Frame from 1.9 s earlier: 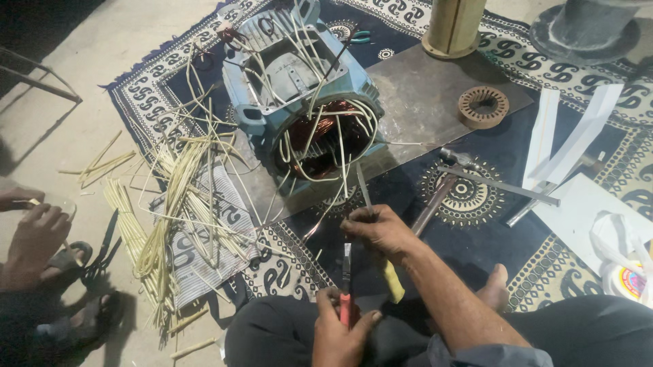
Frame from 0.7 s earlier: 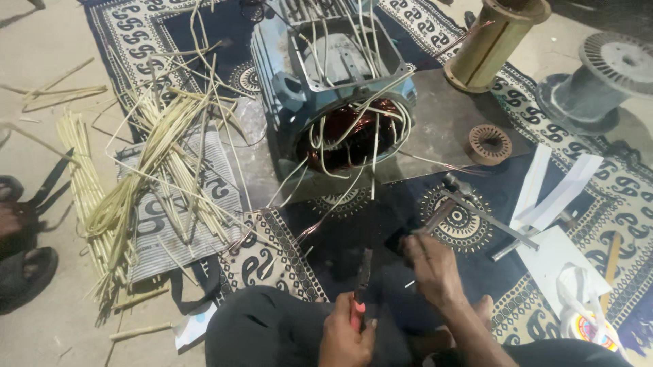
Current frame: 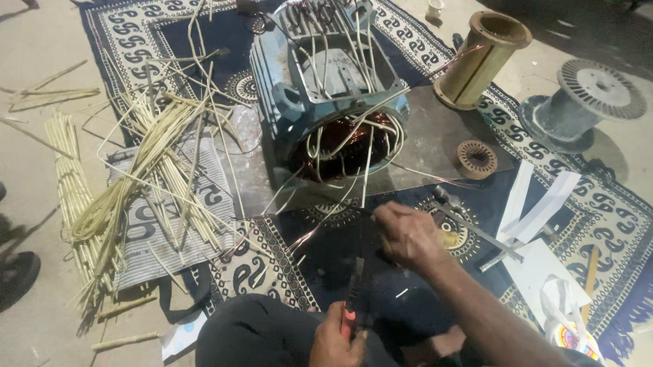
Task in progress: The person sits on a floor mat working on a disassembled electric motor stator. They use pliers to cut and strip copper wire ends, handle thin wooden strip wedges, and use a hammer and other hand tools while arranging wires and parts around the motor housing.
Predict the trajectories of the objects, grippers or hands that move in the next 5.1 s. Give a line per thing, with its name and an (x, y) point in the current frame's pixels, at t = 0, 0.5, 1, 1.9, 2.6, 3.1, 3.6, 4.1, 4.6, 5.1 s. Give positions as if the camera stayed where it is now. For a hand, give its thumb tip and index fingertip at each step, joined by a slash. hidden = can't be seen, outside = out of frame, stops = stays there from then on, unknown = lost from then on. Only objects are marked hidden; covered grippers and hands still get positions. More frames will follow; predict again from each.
red-handled pliers: (351, 306) (353, 305) (355, 306) (352, 299) (346, 295) (351, 297) (352, 311) (341, 318) (340, 313) (335, 296)
yellow-handled knife: (393, 222) (394, 254) (395, 234) (371, 233) (374, 230) (383, 234) (371, 230) (368, 232) (366, 232) (369, 227)
left hand: (363, 333)/(352, 305) (361, 330)/(351, 309) (366, 329)/(353, 304) (363, 325)/(352, 302) (362, 325)/(355, 297) (362, 325)/(355, 305) (359, 340)/(365, 322) (345, 351)/(358, 323) (344, 355)/(354, 325) (335, 336)/(346, 307)
right hand: (382, 234)/(384, 225) (382, 260)/(379, 250) (386, 246)/(383, 238) (361, 241)/(372, 259) (363, 215)/(357, 225) (365, 232)/(359, 240) (352, 232)/(351, 246) (345, 242)/(345, 249) (345, 235)/(343, 247) (346, 234)/(343, 243)

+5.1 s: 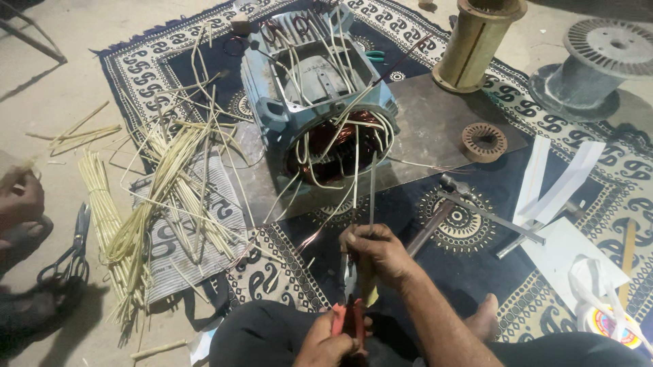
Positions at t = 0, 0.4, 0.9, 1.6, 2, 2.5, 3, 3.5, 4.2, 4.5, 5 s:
red-handled pliers: (349, 301) (348, 300) (343, 302) (343, 301) (345, 303) (345, 302) (358, 300) (364, 299) (368, 296) (369, 294) (371, 291)
yellow-handled knife: (371, 229) (374, 229) (374, 228) (374, 229) (374, 229) (383, 229) (409, 245) (389, 225) (405, 237) (395, 201) (371, 215)
white-sleeved copper lead wire: (355, 202) (363, 199) (369, 196) (369, 195) (366, 192) (349, 195) (335, 200) (325, 198) stops
left hand: (350, 341)/(362, 311) (349, 336)/(365, 317) (343, 337)/(358, 312) (342, 338)/(353, 325) (351, 330)/(354, 309) (369, 328)/(361, 317) (382, 325)/(368, 313) (385, 325)/(368, 304) (387, 325)/(371, 306) stops
right hand: (348, 238)/(347, 248) (349, 239)/(354, 251) (348, 241)/(356, 252) (346, 242)/(355, 253) (346, 242)/(356, 252) (361, 230)/(353, 229) (388, 242)/(384, 242) (385, 227)/(385, 218) (381, 245)/(383, 234) (382, 205)/(389, 211) (366, 215)/(377, 230)

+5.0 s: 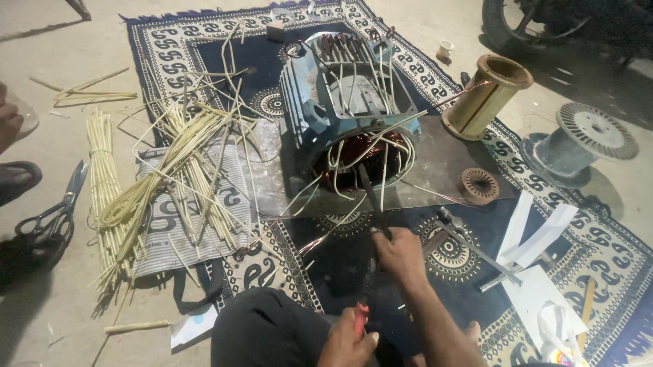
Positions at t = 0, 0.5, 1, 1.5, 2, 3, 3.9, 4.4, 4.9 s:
red-handled pliers: (363, 303) (334, 316) (308, 251) (307, 252) (308, 252) (307, 249) (312, 257) (334, 260) (327, 262)
yellow-handled knife: (384, 229) (398, 264) (396, 283) hidden hidden hidden (421, 285) stops
white-sleeved copper lead wire: (382, 204) (389, 200) (389, 200) (385, 202) (406, 203) (431, 201) (424, 196) (407, 189) (402, 205)
left hand: (376, 341)/(365, 316) (355, 318)/(348, 296) (326, 260)/(322, 255) (328, 261)/(324, 253) (328, 261)/(320, 250) (325, 256)/(318, 247) (326, 266)/(324, 257) (340, 268)/(340, 269) (337, 265)/(337, 268)
right hand: (376, 229)/(381, 245) (384, 266)/(382, 286) (390, 278)/(402, 277) (375, 213)/(362, 210) (386, 208)/(372, 216) (386, 207)/(380, 228) (374, 241)/(370, 216) (373, 230)/(365, 218) (366, 212)/(375, 218)

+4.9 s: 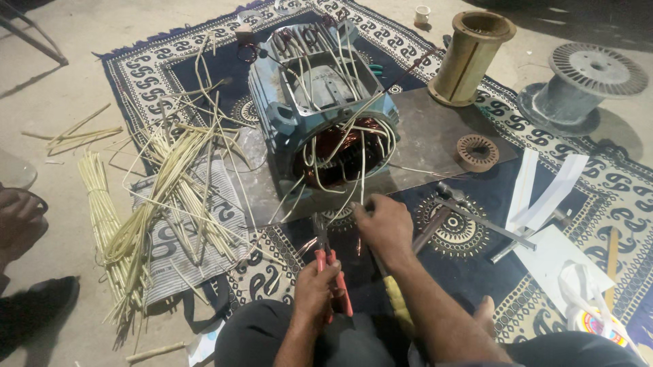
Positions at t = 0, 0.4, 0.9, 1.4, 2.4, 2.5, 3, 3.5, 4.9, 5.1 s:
red-handled pliers: (328, 260) (338, 261) (335, 261) (335, 262) (337, 281) (337, 289) (347, 303) stops
left hand: (337, 262)/(339, 264) (345, 266)/(349, 268) (343, 271)/(348, 268) (344, 273)/(347, 271) (344, 303)/(348, 287) (349, 313)/(353, 296) (346, 347)/(356, 311) (348, 345)/(356, 312) (342, 351)/(358, 318) (341, 350)/(355, 317)
right hand: (354, 204)/(366, 208) (371, 211)/(375, 214) (373, 249)/(375, 252) (352, 241)/(350, 222) (351, 218)/(348, 213) (352, 222)/(350, 214) (353, 237)/(353, 223) (353, 240)/(351, 223) (356, 241)/(351, 229) (357, 242)/(352, 230)

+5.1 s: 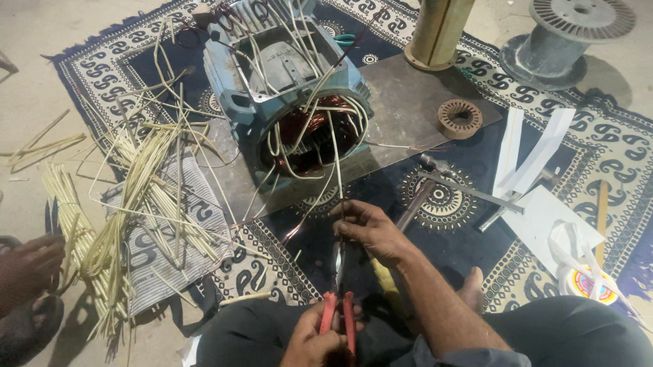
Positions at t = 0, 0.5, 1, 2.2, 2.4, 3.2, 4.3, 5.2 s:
red-handled pliers: (338, 293) (337, 292) (337, 293) (340, 298) (340, 298) (338, 296) (349, 293) (364, 282)
yellow-handled knife: (377, 263) (377, 263) (377, 263) (377, 263) (377, 263) (377, 263) (373, 260) (394, 234)
white-sleeved copper lead wire: (340, 192) (340, 192) (338, 193) (340, 193) (339, 194) (336, 194) (341, 192) (356, 182)
left hand: (333, 337)/(346, 301) (336, 336)/(344, 300) (337, 336)/(346, 301) (350, 322)/(351, 304) (348, 322)/(350, 304) (364, 325)/(351, 305) (358, 321)/(349, 292) (369, 316)/(358, 281)
right hand: (338, 228)/(332, 215) (337, 229)/(332, 216) (337, 229)/(331, 217) (339, 234)/(332, 218) (338, 236)/(332, 219) (333, 237)/(328, 221) (376, 273)/(385, 257) (419, 245)/(413, 239)

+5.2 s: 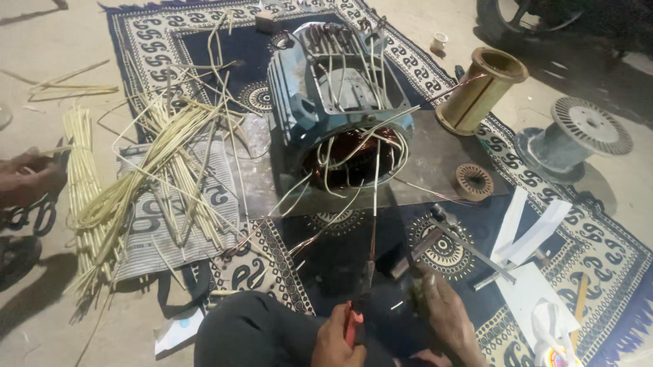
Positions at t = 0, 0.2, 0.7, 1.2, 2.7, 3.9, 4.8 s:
yellow-handled knife: (413, 265) (385, 258) (384, 257) (396, 249) (411, 235) (385, 260) (416, 226)
left hand: (354, 341)/(351, 304) (358, 341)/(354, 304) (356, 343)/(356, 307) (355, 342)/(355, 308) (351, 345)/(353, 318) (350, 342)/(351, 311) (348, 342)/(351, 310)
right hand: (422, 284)/(415, 277) (398, 265)/(397, 251) (406, 252)/(401, 245) (396, 262)/(398, 247) (401, 248)/(394, 240) (397, 259)/(395, 250) (400, 247)/(398, 242)

